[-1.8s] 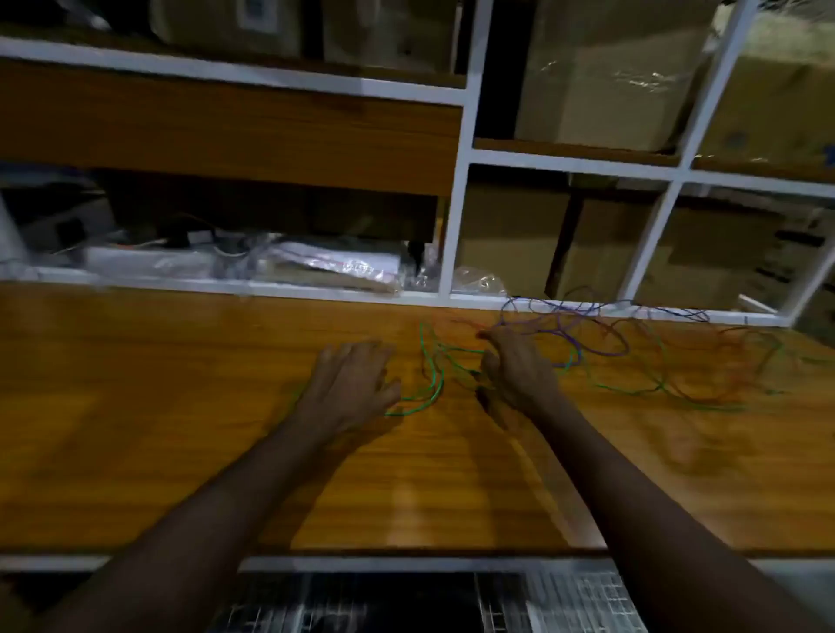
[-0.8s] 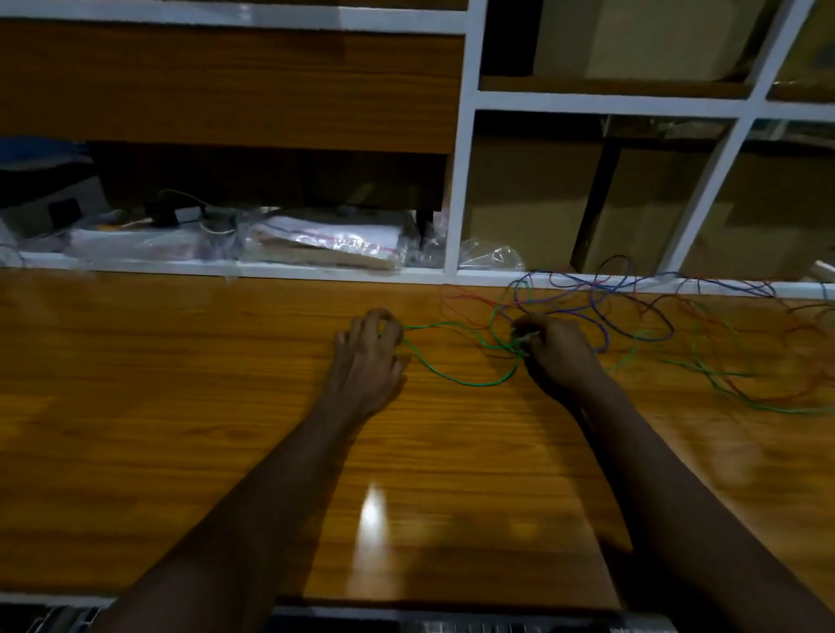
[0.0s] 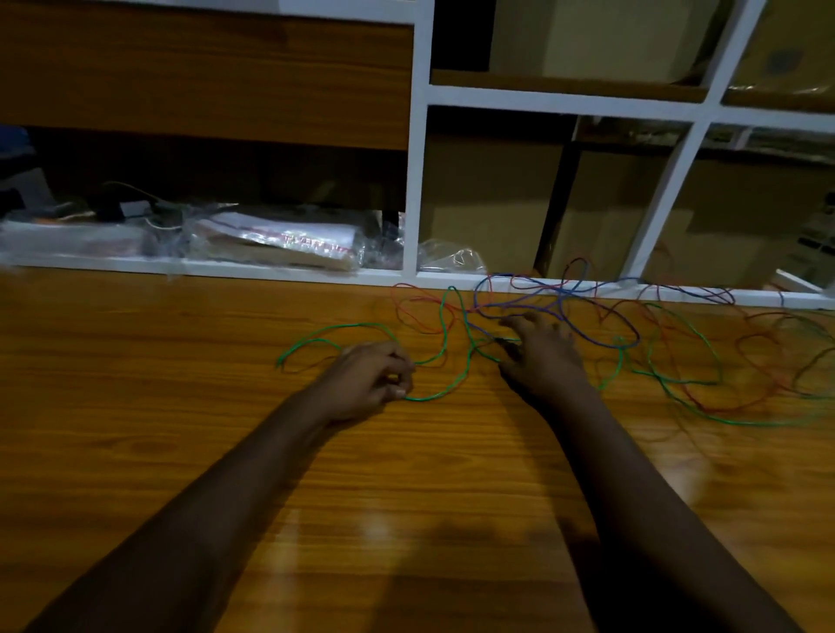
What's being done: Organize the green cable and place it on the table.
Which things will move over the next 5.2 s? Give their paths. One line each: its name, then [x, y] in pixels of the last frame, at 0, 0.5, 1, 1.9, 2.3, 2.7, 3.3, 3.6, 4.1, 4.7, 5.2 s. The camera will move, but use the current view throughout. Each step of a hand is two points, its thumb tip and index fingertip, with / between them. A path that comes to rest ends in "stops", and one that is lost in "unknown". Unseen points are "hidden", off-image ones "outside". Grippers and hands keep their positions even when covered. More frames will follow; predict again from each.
green cable: [465, 350] [450, 340] [460, 341] [437, 337] [426, 333] [435, 328] [440, 322] [436, 315] [398, 345] [366, 325] [379, 332]
left hand: [401, 395]/[403, 393] [409, 381]/[405, 369] [401, 374]/[422, 353] [407, 352]/[420, 336] [391, 335]/[405, 316] [387, 322]/[385, 292] [426, 360]/[429, 348] [399, 316]/[416, 318] [332, 279]/[335, 298] [274, 272]/[296, 278] [340, 282]/[366, 301]
right hand: [505, 364]/[501, 325] [476, 361]/[482, 336] [509, 348]/[505, 339] [497, 334]/[493, 297] [497, 318]/[489, 333] [505, 312]/[496, 303] [497, 316]/[486, 303] [491, 312]/[488, 310] [448, 289]/[456, 294] [426, 306]/[416, 314] [403, 305]/[413, 299]

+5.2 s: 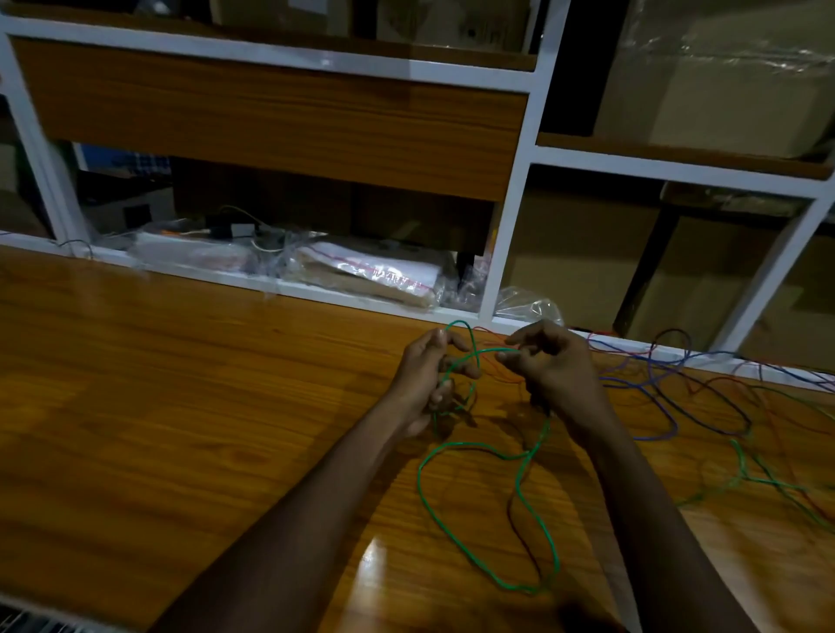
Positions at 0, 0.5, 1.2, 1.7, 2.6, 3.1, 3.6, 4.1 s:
green cable: [472, 378] [466, 372] [440, 353] [410, 371] [448, 379] [415, 393] [399, 387] [415, 369]
left hand: [440, 324]/[462, 346] [466, 355]/[484, 377] [374, 301]/[384, 322] [394, 311]/[411, 329] [462, 352]/[471, 371] [428, 313]/[410, 334] [390, 319]/[383, 334] [402, 309]/[415, 332]
right hand: [501, 355]/[512, 351] [518, 361]/[522, 368] [595, 367]/[602, 344] [493, 418]/[473, 419] [509, 355]/[519, 365] [570, 354]/[579, 353] [556, 368]/[551, 360] [488, 415]/[476, 408]

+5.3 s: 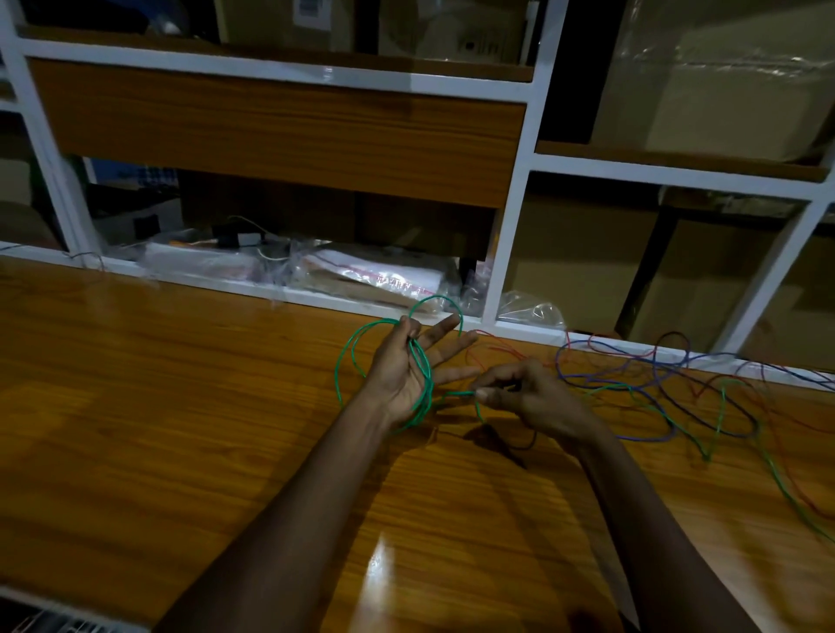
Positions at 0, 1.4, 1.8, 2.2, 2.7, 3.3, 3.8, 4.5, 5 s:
green cable: [420, 371] [434, 386] [438, 389] [415, 384] [389, 371] [405, 370] [423, 384] [394, 371] [388, 367]
left hand: [415, 313]/[425, 333] [462, 353]/[459, 365] [465, 347]/[455, 374] [438, 326]/[417, 341] [382, 314]/[380, 331] [423, 326]/[436, 348] [465, 347]/[458, 364] [390, 309]/[392, 325] [372, 314]/[384, 330]
right hand: [475, 394]/[470, 400] [524, 369]/[524, 362] [518, 357]/[517, 361] [517, 383]/[520, 372] [590, 361]/[585, 369] [468, 374]/[481, 374] [489, 353]/[504, 366] [538, 373]/[544, 387] [536, 378]/[531, 379]

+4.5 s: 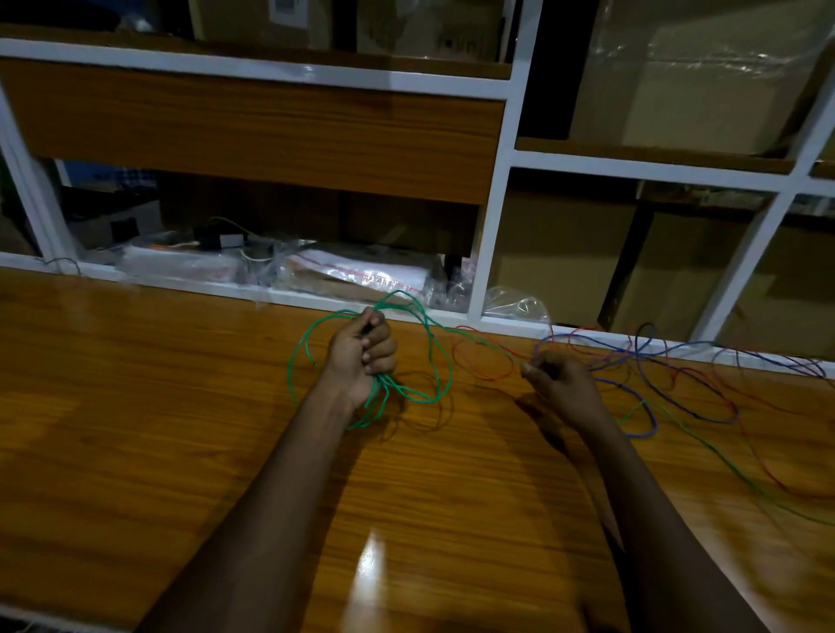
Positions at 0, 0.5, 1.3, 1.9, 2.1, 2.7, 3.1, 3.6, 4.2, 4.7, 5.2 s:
green cable: [381, 368] [374, 365] [401, 376] [377, 368] [375, 365] [372, 365] [378, 367] [391, 371] [422, 385] [379, 365] [371, 368]
left hand: [375, 306]/[377, 322] [357, 312]/[369, 327] [415, 327]/[425, 348] [372, 311]/[369, 331] [361, 308]/[368, 326] [351, 314]/[366, 325] [379, 312]/[401, 331] [413, 327]/[415, 347] [447, 345]/[447, 368] [361, 308]/[365, 327] [362, 311]/[388, 309]
right hand: [523, 366]/[529, 379] [521, 370]/[516, 372] [488, 366]/[500, 374] [554, 348]/[554, 367] [566, 356]/[568, 374] [542, 376]/[543, 370] [444, 407]/[442, 403] [514, 358]/[509, 369] [518, 334]/[530, 365] [522, 366]/[532, 381] [503, 396]/[482, 392]

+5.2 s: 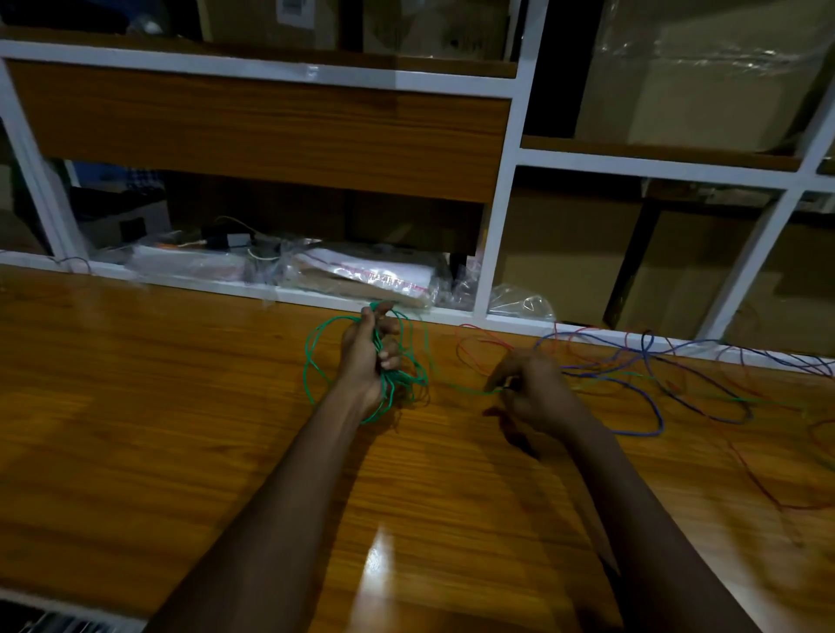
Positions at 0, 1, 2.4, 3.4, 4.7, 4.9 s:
green cable: [378, 365] [398, 369] [384, 360] [400, 372] [423, 376] [428, 378]
left hand: [369, 309]/[395, 307] [402, 314]/[426, 319] [391, 306]/[386, 322] [404, 313]/[420, 328] [444, 325]/[454, 354] [452, 344]/[449, 357]
right hand: [509, 393]/[488, 389] [473, 390]/[486, 396] [554, 354]/[557, 374] [455, 375]/[464, 368] [509, 335]/[510, 357] [511, 333]/[511, 350]

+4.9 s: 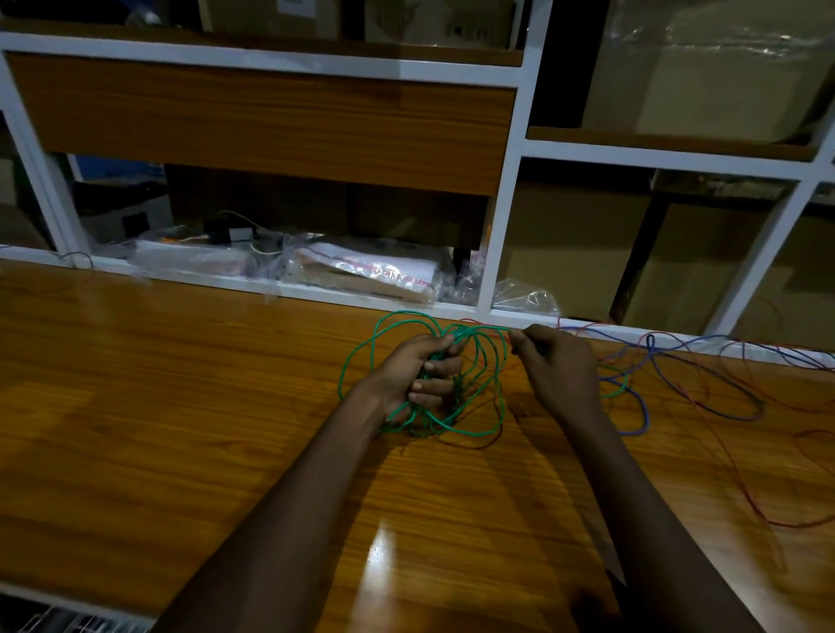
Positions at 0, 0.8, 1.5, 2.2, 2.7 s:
green cable: [431, 373] [393, 351] [380, 355] [388, 358] [403, 363]
left hand: [456, 339]/[453, 352] [375, 301]/[382, 321] [367, 300]/[383, 321] [373, 303]/[389, 322] [390, 307]/[425, 325]
right hand: [516, 328]/[516, 346] [573, 345]/[573, 338] [488, 384]/[478, 382] [499, 349]/[492, 359] [446, 384]/[455, 390]

